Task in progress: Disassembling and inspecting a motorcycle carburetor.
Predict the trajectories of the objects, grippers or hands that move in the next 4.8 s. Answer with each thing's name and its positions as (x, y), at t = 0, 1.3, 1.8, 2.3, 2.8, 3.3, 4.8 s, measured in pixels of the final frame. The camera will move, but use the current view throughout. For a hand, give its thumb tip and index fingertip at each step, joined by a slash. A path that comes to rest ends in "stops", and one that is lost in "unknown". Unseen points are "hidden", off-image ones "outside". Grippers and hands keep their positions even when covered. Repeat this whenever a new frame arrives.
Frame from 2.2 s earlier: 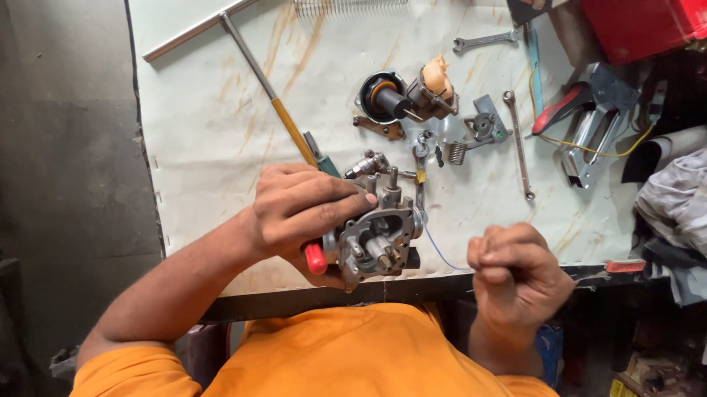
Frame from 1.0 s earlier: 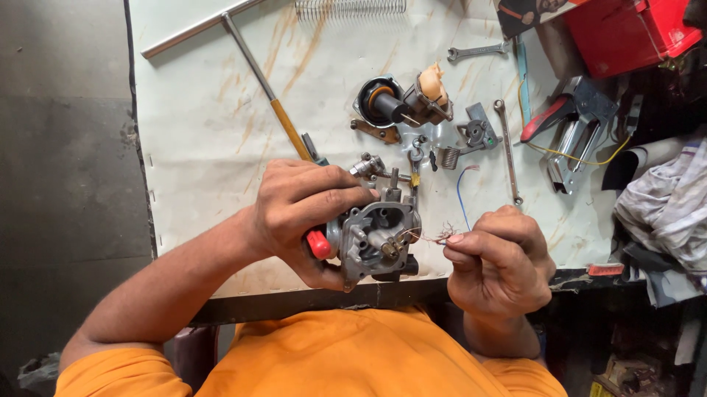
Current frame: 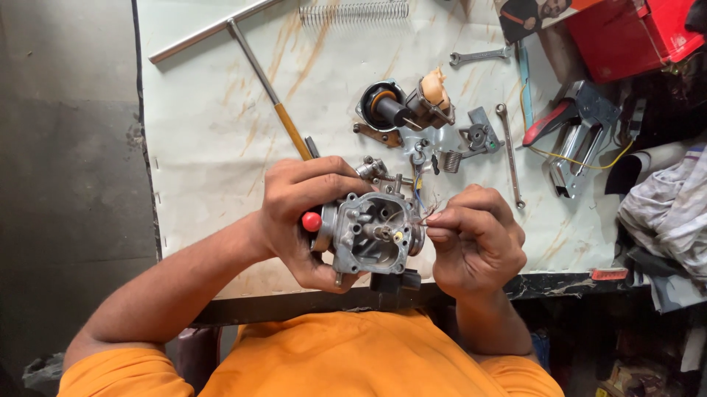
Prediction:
grey metal carburetor body: (371, 236) (357, 212) (360, 204) (369, 216) (371, 220) (377, 228) (398, 216)
thin blue wire: (424, 214) hidden hidden hidden hidden (470, 178) (505, 200)
red-handled screwdriver: (312, 222) (339, 151) (342, 159) (345, 166) (347, 172) (346, 168) (354, 257)
left hand: (360, 260)/(367, 194) (320, 168)/(391, 177) (302, 168)/(389, 190) (332, 174)/(390, 197) (341, 185)/(384, 204) (347, 202)/(384, 197) (388, 245)/(386, 191)
right hand: (427, 224)/(439, 214) (417, 171)/(424, 166) (416, 160)/(419, 159) (421, 163)/(427, 158) (422, 160)/(427, 156) (491, 119)/(500, 127) (524, 134)/(520, 135)

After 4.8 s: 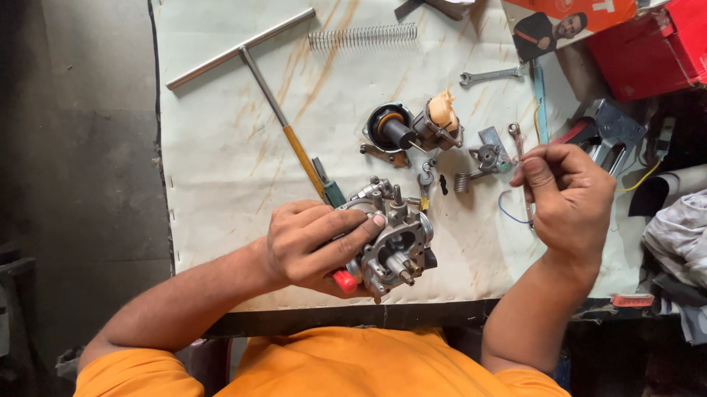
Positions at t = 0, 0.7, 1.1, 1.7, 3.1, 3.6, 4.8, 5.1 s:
grey metal carburetor body: (389, 243) (351, 226) (338, 209) (379, 223) (407, 257) (406, 251) (404, 247) (409, 256)
thin blue wire: (513, 217) (536, 184) (536, 184) (536, 184) (536, 184) (536, 184) (468, 261) (461, 262)
red-handled screwdriver: (345, 280) (317, 184) (323, 187) (333, 191) (354, 225) (357, 235) (387, 254) (395, 243)
left hand: (379, 269)/(377, 218) (317, 215)/(378, 193) (287, 184)/(389, 171) (357, 217)/(396, 200) (405, 239)/(389, 240) (402, 240)/(399, 232) (416, 288)/(389, 226) (421, 307)/(398, 229)
right hand: (526, 157)/(524, 158) (443, 204)/(446, 195) (384, 224)/(393, 208) (370, 254)/(377, 231) (432, 238)/(430, 205) (435, 223)/(425, 194) (471, 188)/(470, 175) (459, 227)/(460, 216)

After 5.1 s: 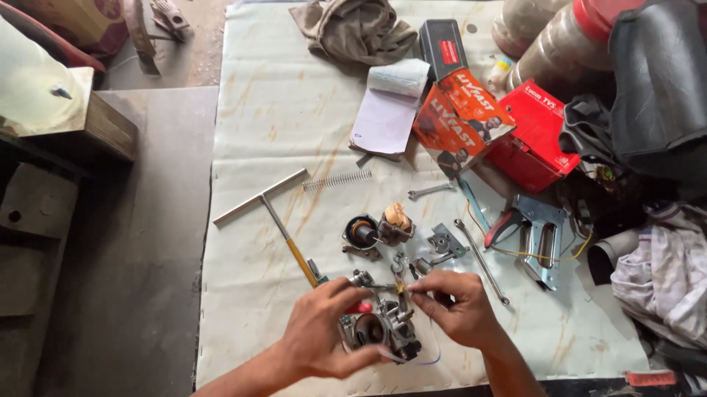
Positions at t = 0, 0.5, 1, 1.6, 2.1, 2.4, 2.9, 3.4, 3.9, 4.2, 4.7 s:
grey metal carburetor body: (384, 331) (390, 313) (390, 313) (390, 313) (390, 313) (390, 313) (390, 313) (390, 313) (384, 305) (391, 322) (390, 320)
thin blue wire: (436, 342) (429, 300) (429, 294) (429, 287) (419, 316) (429, 336) (491, 354) (523, 370) (555, 387) (550, 392) outside
red-handled screwdriver: (363, 308) (303, 276) (371, 287) (330, 286) (353, 330) (367, 352) (372, 323) (356, 301) (350, 298) (340, 297) (334, 298)
left hand: (388, 356)/(366, 299) (330, 278)/(317, 288) (406, 318)/(413, 283) (369, 295)/(366, 263) (364, 321)/(381, 319) (382, 341)/(394, 310) (402, 322)/(404, 322) (375, 306)/(371, 287) (380, 321)/(380, 276) (379, 326)/(379, 287) (378, 328)/(374, 281)
right hand: (414, 297)/(413, 288) (433, 252)/(435, 245) (417, 304)/(417, 296) (437, 296)/(439, 289) (433, 321)/(431, 316) (443, 327)/(443, 321) (429, 337)/(425, 308) (530, 290)/(530, 285) (463, 320)/(477, 315) (467, 329)/(477, 321) (447, 326)/(457, 326)

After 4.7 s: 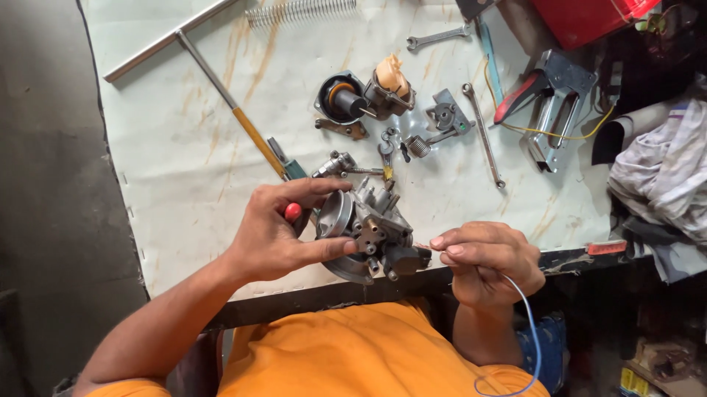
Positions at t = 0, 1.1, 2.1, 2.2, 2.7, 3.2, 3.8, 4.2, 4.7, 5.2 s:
grey metal carburetor body: (368, 232) (369, 229) (356, 209) (353, 211) (348, 210) (348, 209) (347, 210) (352, 214) (354, 213) (347, 276)
thin blue wire: hidden hidden hidden hidden hidden hidden hidden hidden outside (476, 211)
red-handled screwdriver: (293, 212) (288, 211) (274, 194) (272, 196) (266, 196) (264, 195) (266, 196) (267, 201) (270, 202) (231, 245)
left hand: (352, 247)/(347, 187) (350, 245)/(342, 186) (336, 227)/(336, 184) (337, 230)/(335, 185) (331, 228)/(330, 182) (330, 228)/(327, 179) (329, 228)/(324, 183) (330, 232)/(329, 184) (331, 230)/(324, 182) (287, 288)/(314, 209)
right hand: (442, 245)/(455, 244) (414, 239)/(406, 227) (410, 242)/(408, 240) (409, 243)/(409, 241) (402, 247)/(401, 241) (411, 244)/(408, 242) (405, 242)/(408, 234) (406, 244)/(409, 235) (435, 228)/(442, 221) (468, 223)/(478, 219)

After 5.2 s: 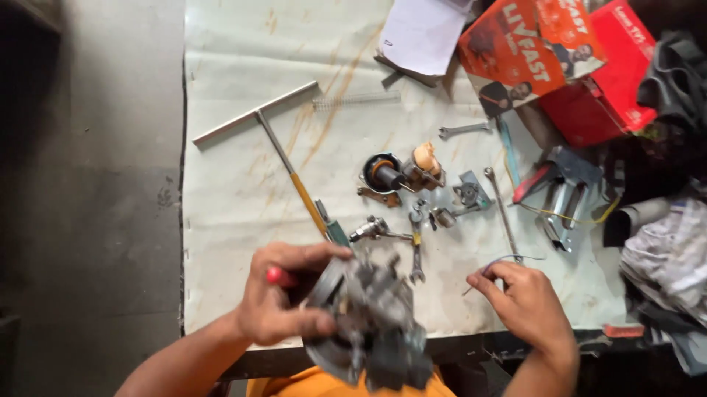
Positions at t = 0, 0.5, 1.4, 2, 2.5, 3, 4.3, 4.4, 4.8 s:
grey metal carburetor body: (367, 318) (365, 260) (365, 268) (371, 272) (370, 271) (369, 269) (378, 276) stops
thin blue wire: (503, 259) (467, 234) stops
red-handled screwdriver: (279, 277) (285, 250) (281, 243) (296, 247) (295, 246) (295, 245) (307, 259) stops
left hand: (328, 319)/(349, 252) (346, 271)/(343, 218) (336, 271)/(341, 218) (350, 277)/(356, 227) (349, 277)/(356, 227) (350, 273)/(350, 227) (363, 280)/(356, 235) stops
right hand: (474, 278)/(482, 276) (479, 284)/(462, 276) (451, 310)/(433, 305) (425, 279)/(433, 269) (406, 276)/(404, 270) (409, 272)/(399, 264) (446, 340)/(416, 270) (444, 336)/(415, 272) (462, 337)/(438, 238)

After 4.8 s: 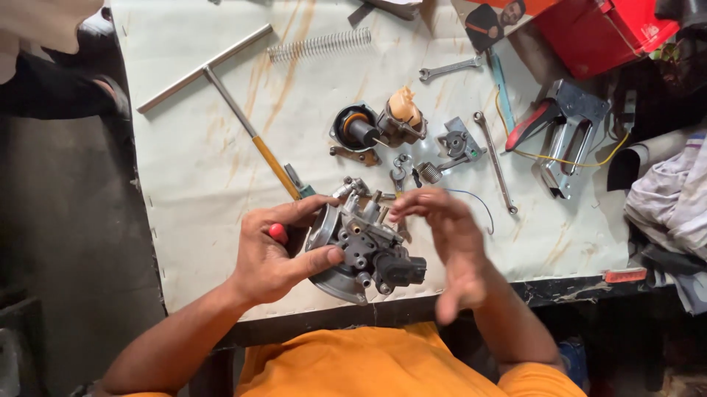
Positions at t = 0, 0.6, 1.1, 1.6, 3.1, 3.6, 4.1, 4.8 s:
grey metal carburetor body: (360, 249) (379, 256) (394, 246) (361, 278) (365, 304) stops
red-handled screwdriver: (277, 233) (321, 230) outside (252, 196) (310, 227) (318, 234) (313, 240) (320, 244)
left hand: (339, 254)/(339, 204) (355, 242)/(349, 201) unknown
right hand: (450, 313)/(424, 204) (367, 304)/(394, 222) (407, 296)/(414, 206) (375, 324)/(356, 238) (413, 324)/(349, 269) stops

